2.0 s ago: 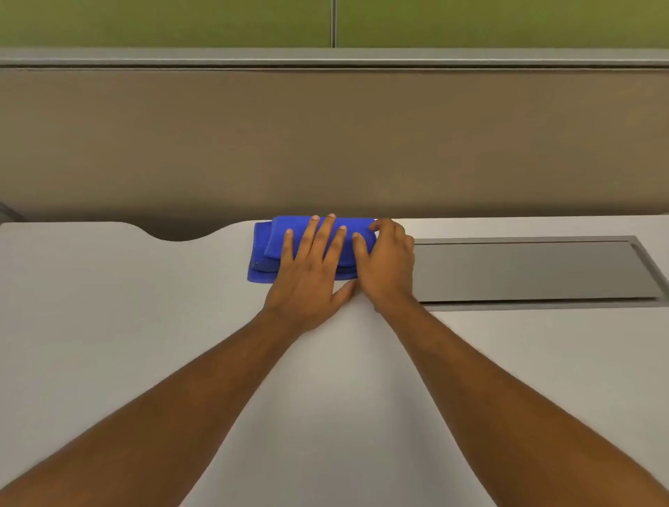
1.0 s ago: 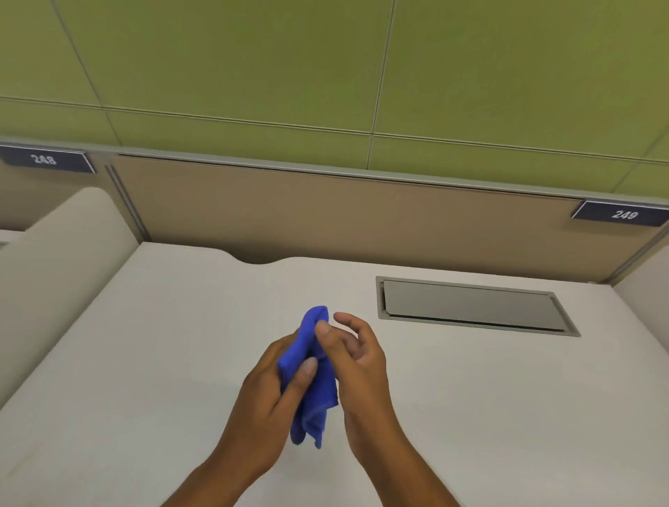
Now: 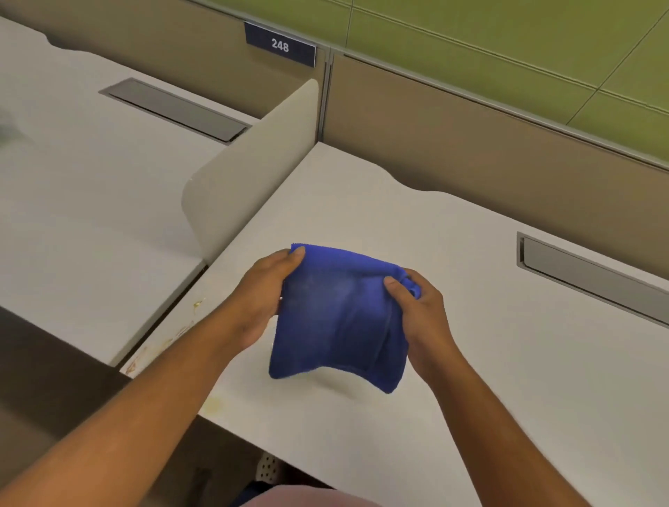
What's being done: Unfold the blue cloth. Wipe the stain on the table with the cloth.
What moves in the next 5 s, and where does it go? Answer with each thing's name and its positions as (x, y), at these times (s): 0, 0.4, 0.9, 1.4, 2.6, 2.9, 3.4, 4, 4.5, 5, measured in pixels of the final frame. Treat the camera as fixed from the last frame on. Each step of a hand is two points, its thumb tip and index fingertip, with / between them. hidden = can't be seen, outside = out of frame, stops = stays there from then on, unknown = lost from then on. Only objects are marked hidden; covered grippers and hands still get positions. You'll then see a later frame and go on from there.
blue cloth: (341, 316) (331, 268) (334, 262) (322, 318) (303, 353) (273, 309) (325, 308) (278, 339) (243, 292) (233, 313)
left hand: (301, 250)/(319, 260) (297, 211)/(303, 210) (283, 271)/(298, 266) (243, 363)/(266, 350) (256, 452)/(239, 448) (259, 451)/(239, 446) (259, 449)/(241, 436) (261, 446)/(243, 431) (260, 446)/(244, 434) (261, 432)/(230, 444)
right hand: (388, 282)/(381, 280) (375, 242)/(370, 245) (367, 285)/(359, 278) (345, 360)/(338, 353) (283, 388)/(254, 369) (239, 332)/(223, 307) (298, 325)/(279, 304) (245, 366)/(224, 342) (203, 302)/(197, 278) (198, 332)/(186, 308)

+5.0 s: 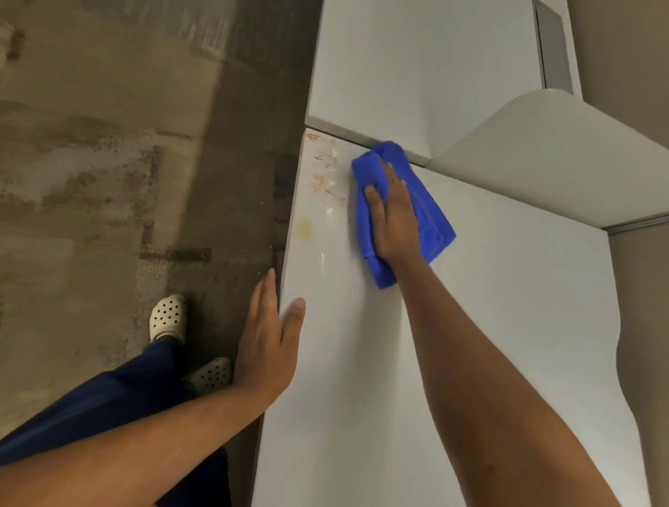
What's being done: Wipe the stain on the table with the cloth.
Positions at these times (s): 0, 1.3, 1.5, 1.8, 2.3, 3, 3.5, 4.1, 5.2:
blue cloth: (399, 212) (346, 178) (346, 180) (329, 236) (344, 181) (358, 175) (347, 171) (332, 223) (345, 192)
left hand: (296, 295)/(270, 266) (294, 271)/(270, 244) (293, 271)/(272, 241) (283, 286)/(257, 257) (338, 376)/(349, 359) (331, 376)/(345, 356) (329, 386)/(344, 371) (316, 424)/(318, 401) (290, 430)/(328, 389)
right hand: (371, 185)/(385, 163) (310, 167)/(318, 135) (309, 166)/(320, 136) (291, 228)/(293, 187) (299, 169)/(310, 127) (318, 157)/(329, 135) (315, 134)/(320, 146) (292, 221)/(294, 183) (306, 175)/(321, 142)

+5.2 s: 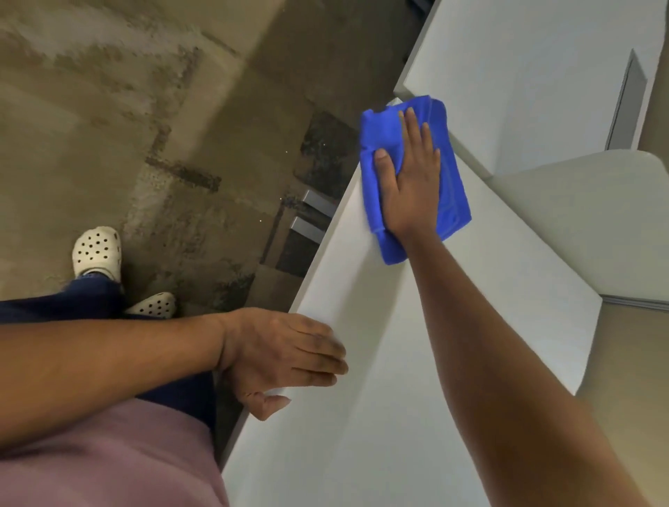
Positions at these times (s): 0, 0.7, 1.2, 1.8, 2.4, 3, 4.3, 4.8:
blue cloth: (413, 179) (457, 216) (421, 151) (386, 191) (403, 147) (370, 213) (395, 152) (461, 217)
left hand: (290, 388)/(331, 360) (286, 394)/(332, 365) (346, 323)/(319, 246) (340, 297)/(310, 237) (338, 296)/(312, 237) (339, 294)/(308, 245) (346, 296)/(302, 247) (344, 298)/(306, 239)
right hand: (384, 147)/(408, 118) (440, 184)/(461, 162) (406, 91)/(400, 130) (353, 171)/(389, 123) (372, 103)/(378, 114) (331, 206)/(336, 175) (367, 119)/(365, 115) (451, 185)/(471, 163)

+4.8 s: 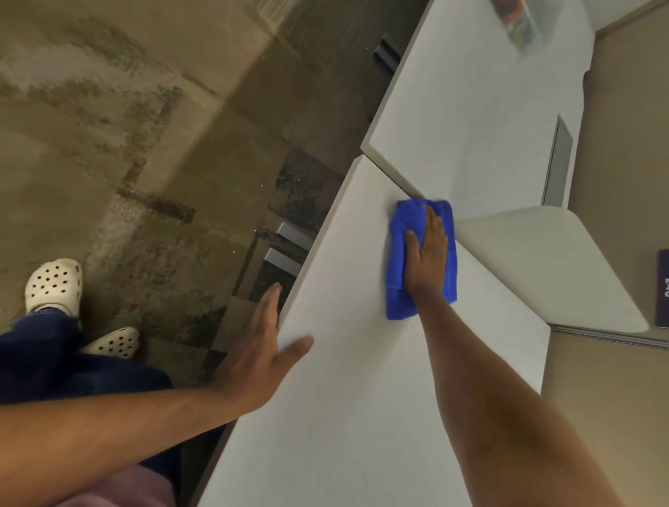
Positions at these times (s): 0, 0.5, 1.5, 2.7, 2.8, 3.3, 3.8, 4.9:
blue cloth: (421, 258) (377, 275) (416, 313) (411, 268) (371, 255) (366, 316) (377, 230) (350, 345)
left hand: (315, 338)/(280, 280) (311, 333)/(296, 280) (299, 395)/(273, 328) (303, 410)/(312, 356) (301, 412)/(313, 360) (268, 470)/(300, 426) (234, 470)/(288, 428) (265, 290)/(291, 299)
right hand: (412, 230)/(429, 210) (353, 239)/(387, 218) (400, 278)/(427, 263) (394, 228)/(426, 228) (347, 219)/(383, 207) (341, 282)/(380, 264) (347, 200)/(372, 176) (276, 406)/(303, 383)

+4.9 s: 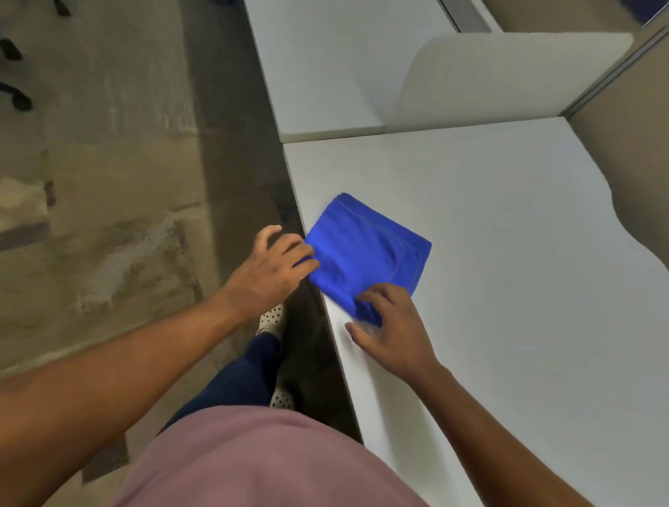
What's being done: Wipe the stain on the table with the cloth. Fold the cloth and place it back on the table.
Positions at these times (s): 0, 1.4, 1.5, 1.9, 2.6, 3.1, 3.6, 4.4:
blue cloth: (367, 256) (388, 199) (384, 201) (375, 230) (370, 219) (368, 227) (460, 254) (650, 341)
left hand: (290, 269)/(308, 261) (394, 146)/(396, 143) (374, 157)/(381, 158) (327, 207)/(330, 217) (363, 196)/(365, 190) (361, 204)/(367, 195) (462, 211)/(462, 215) (642, 297)/(639, 273)
right hand: (349, 324)/(359, 302) (448, 207)/(443, 195) (433, 226)/(429, 211) (378, 280)/(379, 267) (393, 228)/(401, 208) (385, 233)/(410, 216) (490, 276)/(492, 273) outside

